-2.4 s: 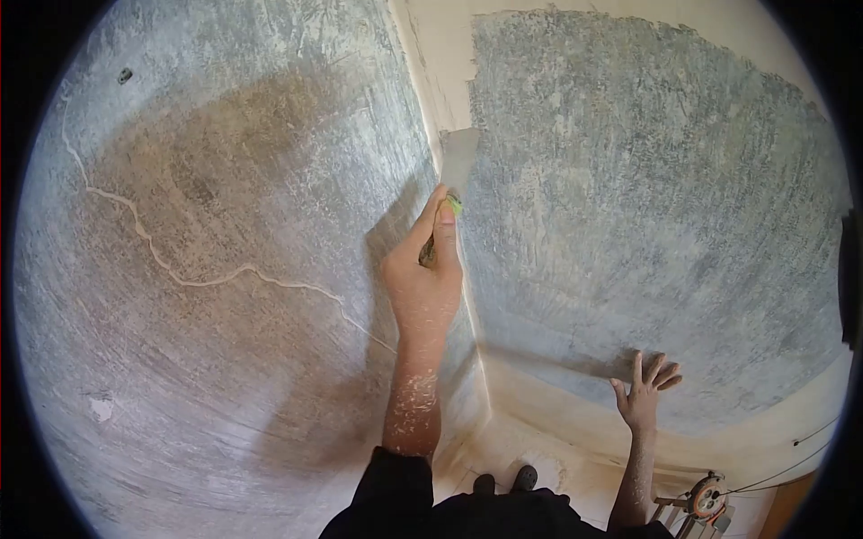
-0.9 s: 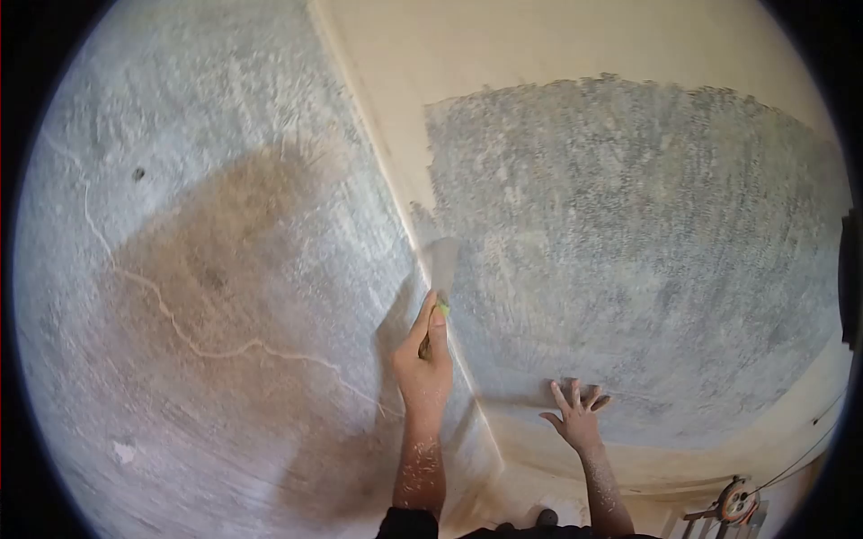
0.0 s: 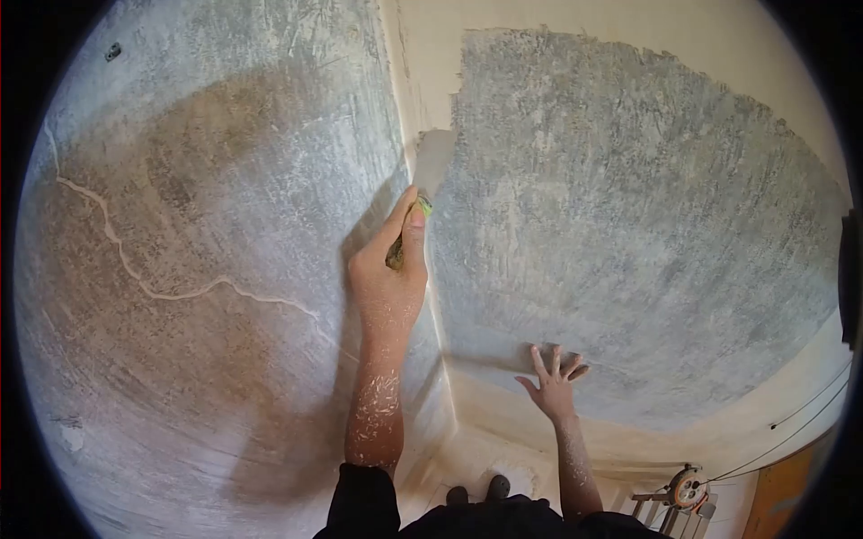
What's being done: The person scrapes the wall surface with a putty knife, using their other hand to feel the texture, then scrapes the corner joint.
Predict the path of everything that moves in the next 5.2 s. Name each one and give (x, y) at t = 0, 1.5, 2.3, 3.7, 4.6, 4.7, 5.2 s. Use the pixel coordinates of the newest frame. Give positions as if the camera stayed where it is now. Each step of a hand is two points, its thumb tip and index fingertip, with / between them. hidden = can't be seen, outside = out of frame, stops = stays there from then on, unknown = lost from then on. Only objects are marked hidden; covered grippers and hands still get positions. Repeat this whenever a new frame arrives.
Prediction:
putty knife with yellow-green handle: (423, 198) (490, 347) (448, 338) (411, 194) (415, 181) (419, 194) (410, 51)
left hand: (421, 218)/(410, 195) (485, 361)/(483, 340) (449, 359)/(437, 335) (412, 214)/(393, 193) (416, 198)/(396, 177) (415, 210)/(397, 190) (413, 80)/(388, 62)
right hand: (516, 379)/(530, 347) (535, 401)/(542, 374) (550, 403)/(546, 391) (538, 362)/(532, 361) (564, 358)/(534, 356) (564, 360)/(533, 359) (580, 359)/(533, 360)

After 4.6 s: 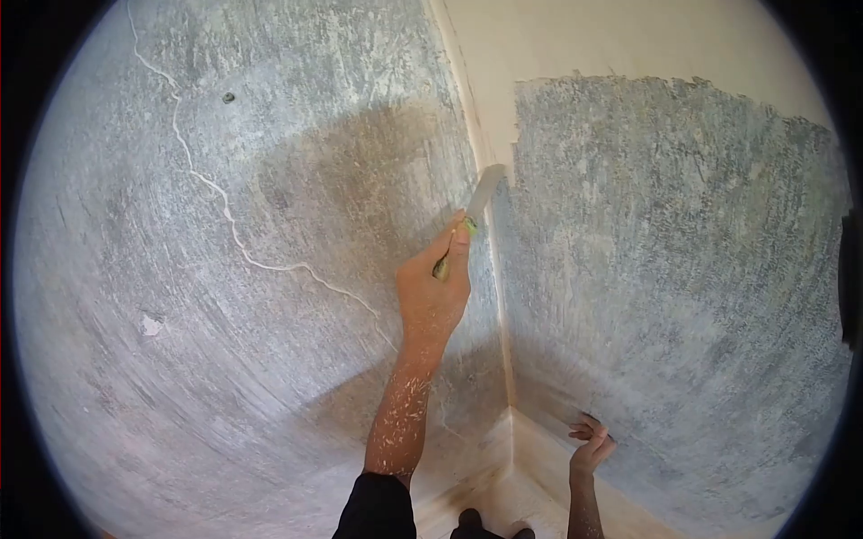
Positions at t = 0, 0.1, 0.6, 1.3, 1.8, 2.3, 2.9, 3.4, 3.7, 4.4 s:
putty knife with yellow-green handle: (471, 220) (474, 232) (458, 107) (481, 235) (482, 229) (498, 263) (496, 258) (507, 320) (515, 303) (496, 252)
left hand: (467, 234)/(457, 215) (466, 245)/(459, 226) (456, 134)/(445, 116) (479, 258)/(476, 233) (478, 246)/(473, 221) (494, 264)/(487, 235) (490, 274)/(489, 249) (484, 338)/(495, 316) (446, 387)/(452, 375) (453, 419)/(458, 417)
right hand: (607, 425)/(583, 416) (606, 427)/(581, 418) (620, 430)/(579, 419) (642, 421)/(595, 409) (644, 421)/(594, 411) (646, 418)/(593, 408) (612, 400)/(578, 399) (499, 332)/(470, 331) (517, 310)/(489, 326) (504, 256)/(480, 286)

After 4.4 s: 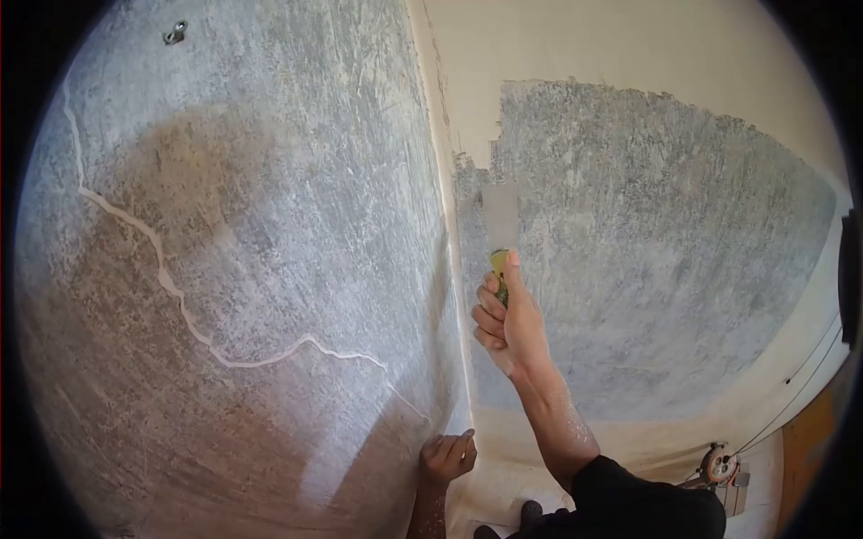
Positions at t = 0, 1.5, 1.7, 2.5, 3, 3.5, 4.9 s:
putty knife with yellow-green handle: (503, 251) (476, 230) (471, 225) (468, 220) (481, 243) (467, 218) (457, 223)
right hand: (515, 252)/(492, 290) (489, 240)/(468, 275) (491, 227)/(466, 265) (482, 215)/(459, 255) (467, 250)/(472, 278) (445, 239)/(457, 257) (439, 236)/(448, 261)

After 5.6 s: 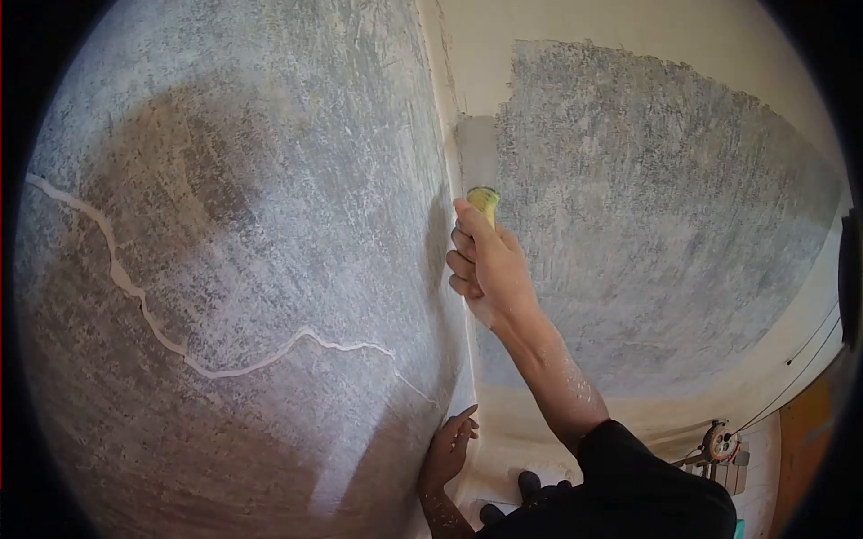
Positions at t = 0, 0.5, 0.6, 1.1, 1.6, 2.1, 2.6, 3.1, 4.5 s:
putty knife with yellow-green handle: (483, 191) (479, 177) (484, 179) (473, 164) (508, 205) (469, 179) (476, 150) (488, 146) (486, 206)
left hand: (470, 426)/(475, 410) (471, 425)/(474, 408) (471, 426)/(474, 409) (472, 426)/(473, 409) (473, 422)/(476, 406) (473, 424)/(474, 408) (473, 428)/(474, 409) (472, 428)/(473, 409) (495, 236)/(473, 203)
right hand: (454, 200)/(467, 228) (462, 189)/(471, 218) (463, 190)/(472, 219) (455, 176)/(464, 205) (527, 205)/(498, 243) (490, 181)/(461, 220) (502, 162)/(468, 194) (507, 147)/(475, 183) (581, 300)/(553, 302)

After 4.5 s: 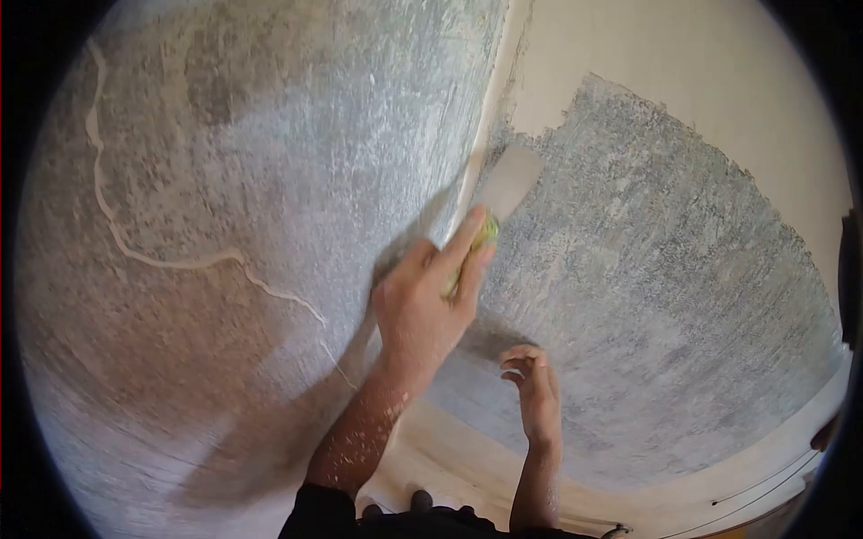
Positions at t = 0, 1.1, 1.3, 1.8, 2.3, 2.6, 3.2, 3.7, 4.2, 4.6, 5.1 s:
putty knife with yellow-green handle: (487, 221) (522, 166) (509, 197) (527, 152) (499, 227) (518, 171) (530, 193) (517, 226) (534, 200) (536, 186) (533, 180)
left hand: (483, 254)/(475, 212) (516, 191)/(505, 156) (506, 200)/(494, 165) (521, 177)/(515, 139) (491, 244)/(486, 205) (512, 199)/(506, 157) (522, 221)/(514, 180) (520, 233)/(511, 203) (538, 221)/(524, 190) (536, 203)/(524, 177) (531, 205)/(516, 182)
right hand: (542, 357)/(514, 347) (527, 396)/(523, 401) (531, 395)/(524, 402) (530, 396)/(526, 406) (532, 395)/(527, 407) (536, 397)/(525, 409) (537, 359)/(552, 347) (536, 341)/(549, 321) (542, 342)/(554, 323) (540, 342)/(552, 323) (535, 339)/(547, 318)

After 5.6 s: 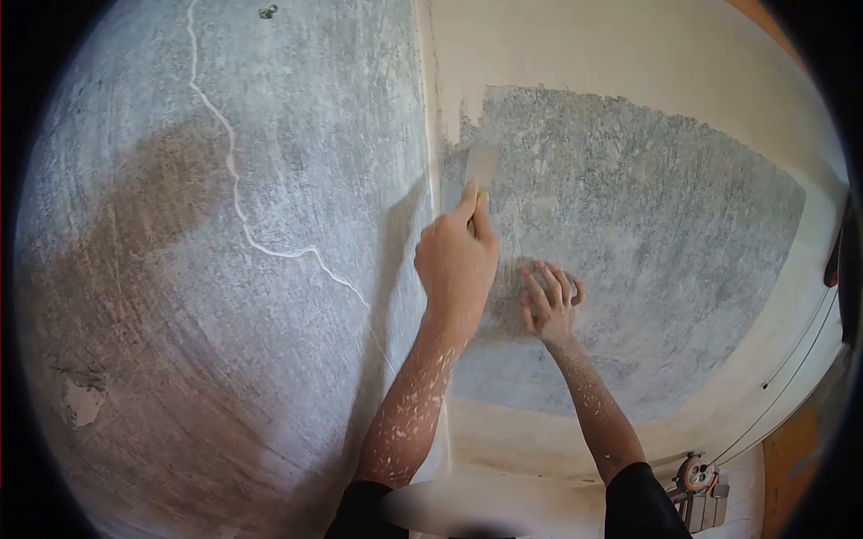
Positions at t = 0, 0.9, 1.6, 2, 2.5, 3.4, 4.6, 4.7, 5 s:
putty knife with yellow-green handle: (477, 191) (470, 164) (474, 169) (476, 178) (490, 157) (474, 148) (477, 157) (470, 107) (474, 146)
left hand: (481, 200)/(474, 191) (471, 171)/(463, 159) (478, 176)/(468, 167) (480, 189)/(469, 178) (499, 179)/(488, 171) (483, 160)/(471, 152) (482, 154)/(470, 148) (480, 128)/(469, 125) (473, 155)/(470, 145)

